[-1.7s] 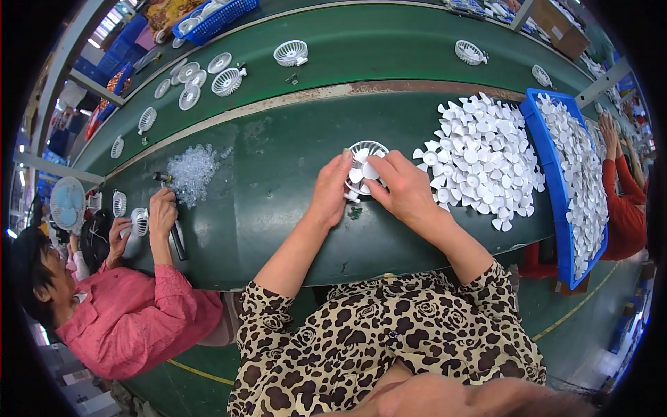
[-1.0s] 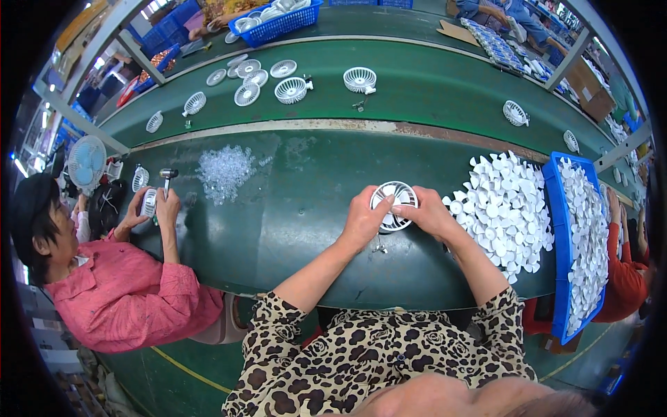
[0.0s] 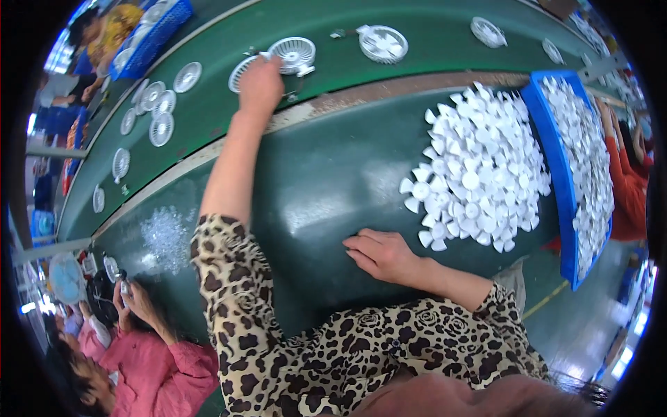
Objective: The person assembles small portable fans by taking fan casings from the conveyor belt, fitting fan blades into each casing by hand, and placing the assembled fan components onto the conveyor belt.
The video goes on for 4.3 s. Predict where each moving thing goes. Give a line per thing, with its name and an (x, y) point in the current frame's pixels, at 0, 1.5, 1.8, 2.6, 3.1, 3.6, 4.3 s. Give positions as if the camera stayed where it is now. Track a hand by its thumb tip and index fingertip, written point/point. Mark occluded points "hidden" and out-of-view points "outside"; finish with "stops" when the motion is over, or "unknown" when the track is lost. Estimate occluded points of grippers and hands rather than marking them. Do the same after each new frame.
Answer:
white round fan casing: (248, 74) (239, 180) (239, 180) (255, 192) (295, 197) (286, 206) (315, 174)
white round fan casing: (292, 54) (310, 197) (303, 199) (333, 252) stops
white fan blade: hidden (404, 159) (377, 188) (375, 195) (323, 217) (287, 218) (313, 173)
left hand: (273, 71)/(278, 64) (289, 189)/(302, 179) (296, 187)/(306, 181) (235, 189)/(231, 192) (269, 187)/(296, 180) (281, 204)/(279, 184) (277, 198)/(272, 182)
right hand: (355, 253)/(353, 244) (411, 156)/(406, 148) (402, 178)/(400, 165) (380, 202)/(380, 183) (341, 227)/(336, 206) (308, 224)/(310, 209) (326, 164)/(332, 160)

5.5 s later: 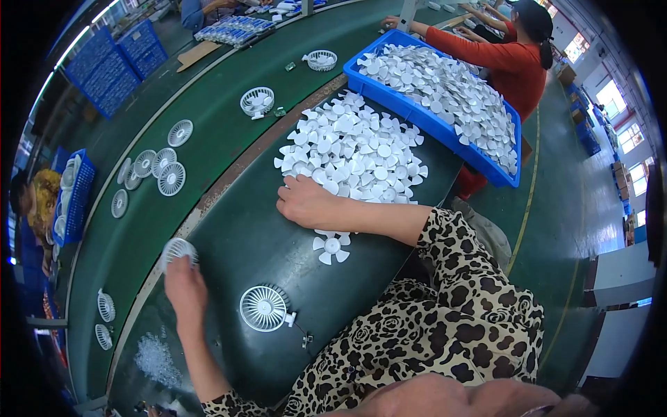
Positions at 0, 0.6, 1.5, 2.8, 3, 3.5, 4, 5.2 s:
white round fan casing: (264, 308) (264, 308) (264, 308) (264, 308) (264, 308) (248, 293) (242, 289) (246, 308)
white round fan casing: (179, 255) (199, 276) (198, 319) (215, 290) (201, 185) (260, 104) stops
white fan blade: hidden (279, 182) (279, 232) (229, 265) (206, 172) hidden hidden hidden
left hand: (191, 270)/(185, 259) (182, 270)/(181, 269) (205, 287)/(206, 278) (219, 284)/(211, 276) (238, 285)/(225, 277) (265, 295)/(246, 280) (276, 302)/(255, 283) (269, 312)/(263, 303)
right hand: (293, 209)/(290, 204) (289, 174)/(282, 169) (286, 236)/(276, 225) (231, 258)/(235, 247) (223, 186)/(227, 186) (288, 288)/(276, 268) (286, 284)/(275, 272) (281, 315)/(272, 301)

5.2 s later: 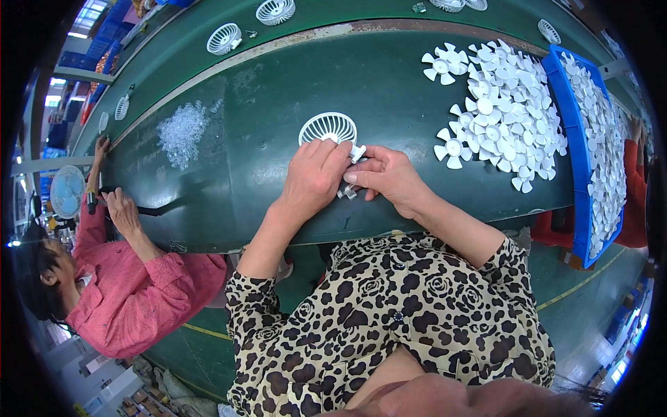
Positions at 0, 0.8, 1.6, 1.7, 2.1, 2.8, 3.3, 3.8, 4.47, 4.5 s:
white round fan casing: (327, 139) (334, 140) (357, 186) (358, 186) (359, 197) (288, 163) (281, 174) (289, 180) stops
white round fan casing: (275, 10) (275, 10) (275, 10) (275, 10) (275, 10) (275, 10) (275, 10) outside (390, 4) (381, 4)
white round fan casing: (224, 39) (224, 39) (224, 39) (224, 39) (224, 39) (224, 39) (224, 39) (224, 39) (317, 0) (309, 2)
left hand: (344, 163)/(349, 147) (351, 169)/(359, 150) (368, 192)/(368, 178) (369, 194)/(369, 180) (363, 197)/(364, 184) (270, 133)/(274, 136) (299, 206)/(288, 188) (302, 213)/(293, 196) stops
right hand: (354, 173)/(351, 156) (376, 176)/(376, 174) (389, 192)/(390, 185) (389, 193)/(390, 185) (386, 192)/(387, 187) (316, 189)/(299, 164) (311, 192)/(288, 175) (400, 7)/(392, 0) (372, 16)/(358, 8) (369, 20)/(354, 11)

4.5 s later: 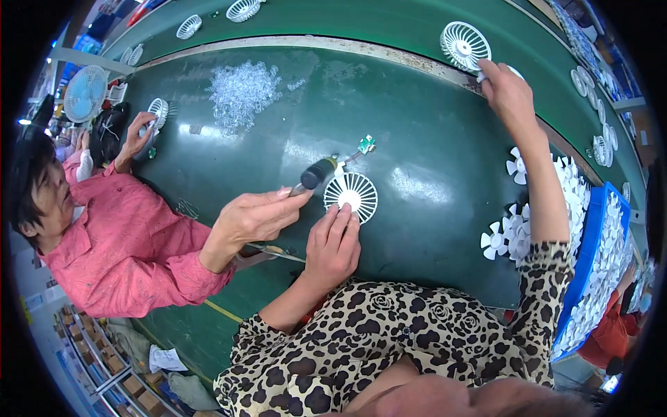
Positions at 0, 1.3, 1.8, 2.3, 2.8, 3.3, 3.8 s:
white round fan casing: (350, 198) (388, 193) (393, 195) (393, 195) (386, 192) (437, 180) (453, 193)
white round fan casing: (514, 82) (468, 151) stops
white round fan casing: (465, 46) (404, 107) stops
small clear plastic piece: hidden hidden (310, 79) (355, 122) (442, 209) (477, 196) (483, 191)
left hand: (351, 235)/(354, 216) (393, 219)/(390, 191) (398, 226)/(395, 195) (396, 223)/(387, 191) (397, 214)/(389, 172) (442, 206)/(438, 145) (452, 220)/(463, 162)
right hand: (489, 81)/(481, 64) (349, 111)/(342, 97) (318, 76)/(316, 73) (358, 124)/(362, 120) (448, 211)/(448, 203) (484, 204)/(477, 197) (491, 197)/(484, 189)

